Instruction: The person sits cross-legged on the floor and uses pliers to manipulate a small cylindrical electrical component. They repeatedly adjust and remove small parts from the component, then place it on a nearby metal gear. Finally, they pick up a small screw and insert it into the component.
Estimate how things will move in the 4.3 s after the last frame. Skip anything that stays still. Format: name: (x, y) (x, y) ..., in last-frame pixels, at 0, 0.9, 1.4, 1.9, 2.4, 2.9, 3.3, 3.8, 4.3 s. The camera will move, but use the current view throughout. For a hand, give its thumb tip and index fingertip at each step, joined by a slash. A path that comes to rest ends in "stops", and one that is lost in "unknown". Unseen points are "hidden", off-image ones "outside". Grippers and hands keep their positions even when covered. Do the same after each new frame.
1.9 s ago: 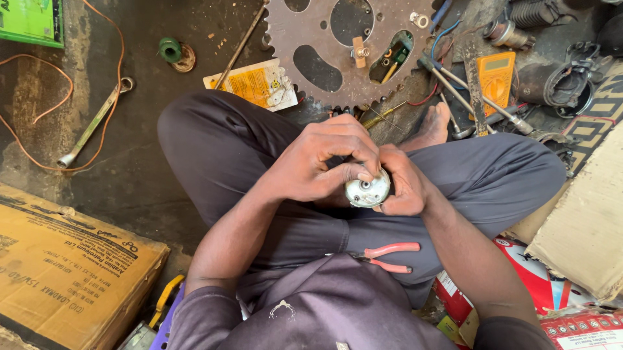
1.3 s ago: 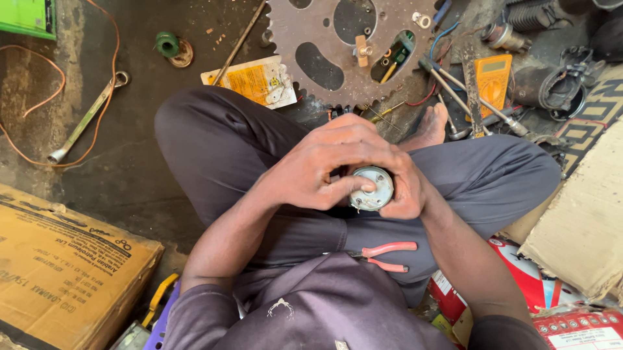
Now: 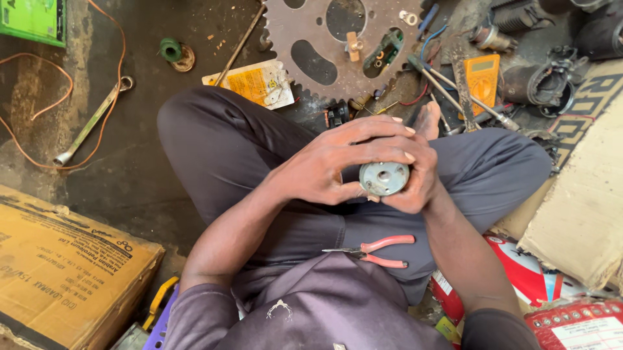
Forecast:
green cylindrical solenoid with metal end cap: (384, 177) (425, 113) outside outside outside outside outside outside outside
left hand: (376, 194)/(409, 158) (316, 108)/(304, 81) (324, 109)/(315, 88) (324, 107)/(316, 86) (325, 108)/(317, 89) (324, 107)/(317, 89) (327, 110)/(319, 91) (328, 110)/(320, 91) (329, 103)/(323, 87)
right hand: (376, 187)/(374, 156) (403, 134)/(435, 79) outside (331, 6)/outside (339, 23)/outside (350, 28)/outside (328, 4)/outside (319, 26)/outside (356, 75)/(364, 26)

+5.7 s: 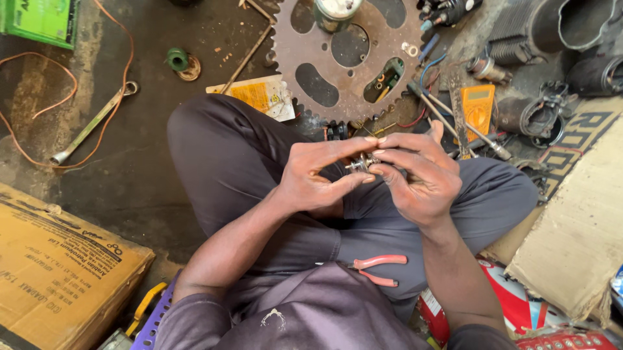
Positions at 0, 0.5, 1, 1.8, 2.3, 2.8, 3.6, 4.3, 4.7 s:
small copper contact plate with pin and spring: (362, 163) (365, 164) (368, 167) (366, 168) (367, 165) (367, 166) (363, 145) (367, 140) (356, 142)
left hand: (362, 176)/(367, 142) (365, 180)/(370, 141) (364, 183)/(369, 147) (365, 183)/(369, 150) (365, 180)/(367, 147) (367, 180)/(370, 148) (357, 162)/(356, 130) (354, 143)/(358, 128) (344, 150)/(342, 130)
right hand: (373, 165)/(383, 153) (381, 163)/(387, 161) (385, 164)/(392, 160) (388, 160)/(393, 159) (386, 161)/(392, 156) (388, 158)/(392, 158) (380, 150)/(389, 133) (373, 152)/(377, 146) (382, 148)/(386, 143)

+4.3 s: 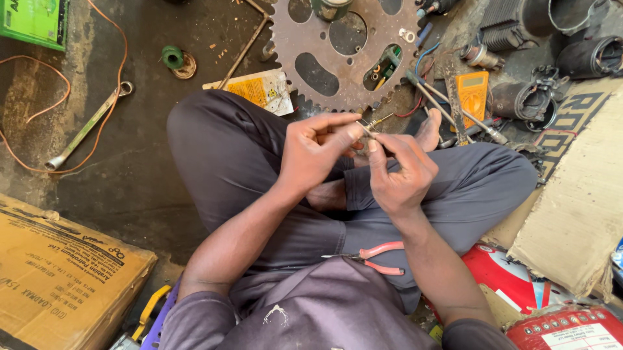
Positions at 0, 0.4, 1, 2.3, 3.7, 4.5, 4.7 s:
small copper contact plate with pin and spring: (366, 129) (355, 131) (254, 103) (290, 96) (367, 54) (360, 58) (359, 65)
small flat dark file: hidden hidden hidden hidden (426, 110) (413, 109) (414, 109)
left hand: (354, 132)/(356, 117) (344, 139)/(341, 119) (254, 119)/(240, 96) (290, 107)/(279, 89) (360, 70)/(355, 62) (351, 69)/(350, 55) (352, 73)/(353, 52)
right hand: (372, 140)/(377, 134) (382, 135)/(385, 130) (394, 138)/(397, 116) (438, 62)/(446, 62) (426, 107)/(434, 89) (413, 110)/(418, 91) (413, 109)/(419, 90)

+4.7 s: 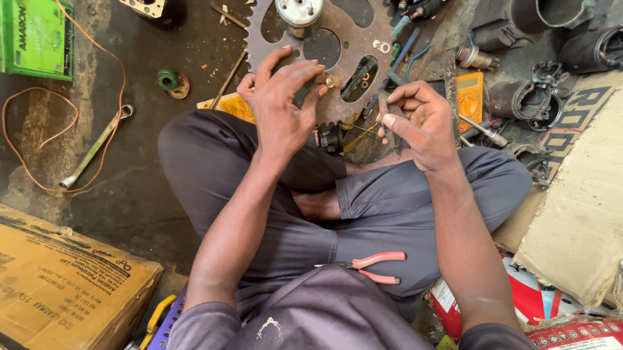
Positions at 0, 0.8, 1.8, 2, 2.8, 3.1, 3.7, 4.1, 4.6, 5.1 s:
small copper contact plate with pin and spring: (327, 81) (347, 91) (356, 101) (354, 100) (356, 101) (351, 99) (349, 100) (357, 105) stops
small flat dark file: (388, 119) (396, 113) (379, 117) (377, 119) (375, 116) (369, 119) (368, 116) (388, 106) (373, 117) (367, 107)
left hand: (322, 88)/(319, 69) (335, 96)/(335, 84) (348, 114)/(347, 96) (351, 112)/(352, 92) (343, 97)/(354, 89) (335, 95)/(349, 84) (346, 99)/(351, 86) (354, 108)/(355, 96) stops
right hand: (387, 119)/(392, 99) (396, 113)/(401, 94) (380, 120)/(368, 94) (377, 122)/(364, 98) (374, 119)/(366, 94) (369, 125)/(360, 95) (370, 122)/(363, 92) (385, 110)/(389, 76) (370, 109)/(371, 90) (365, 107)/(367, 92)

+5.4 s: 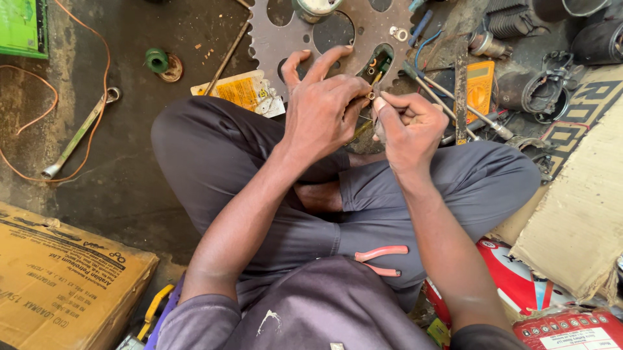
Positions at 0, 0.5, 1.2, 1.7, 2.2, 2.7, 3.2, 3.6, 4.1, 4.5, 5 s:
small flat dark file: (378, 110) (377, 96) (381, 117) (380, 118) (379, 111) (377, 103) (373, 118) (381, 107) (377, 103) (376, 115) (383, 101)
left hand: (362, 98)/(364, 89) (359, 94)/(363, 88) (366, 101)/(368, 91) (366, 97)/(370, 89) (361, 97)/(371, 87) (359, 98)/(368, 88) (358, 97)/(367, 87) (365, 100)/(369, 74) (362, 96)/(367, 81) stops
right hand: (380, 100)/(381, 94) (380, 91)/(381, 92) (386, 95)/(388, 100) (381, 94)/(386, 101) (385, 86)/(390, 96) (377, 93)/(381, 91) (378, 93)/(381, 93) (385, 86)/(388, 85) stops

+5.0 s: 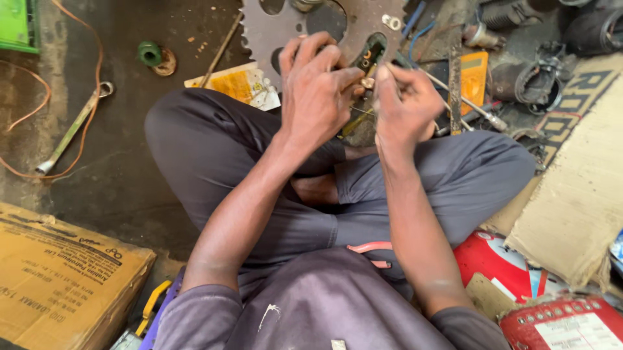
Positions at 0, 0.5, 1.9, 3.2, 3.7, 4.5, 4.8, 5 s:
small flat dark file: (381, 87) (377, 99) (377, 95) (395, 100) (393, 100) (396, 105) (391, 104) (390, 98)
right hand: (382, 71)/(384, 71) (383, 77)/(386, 76) (380, 80)/(383, 79) (385, 84)/(389, 77) stops

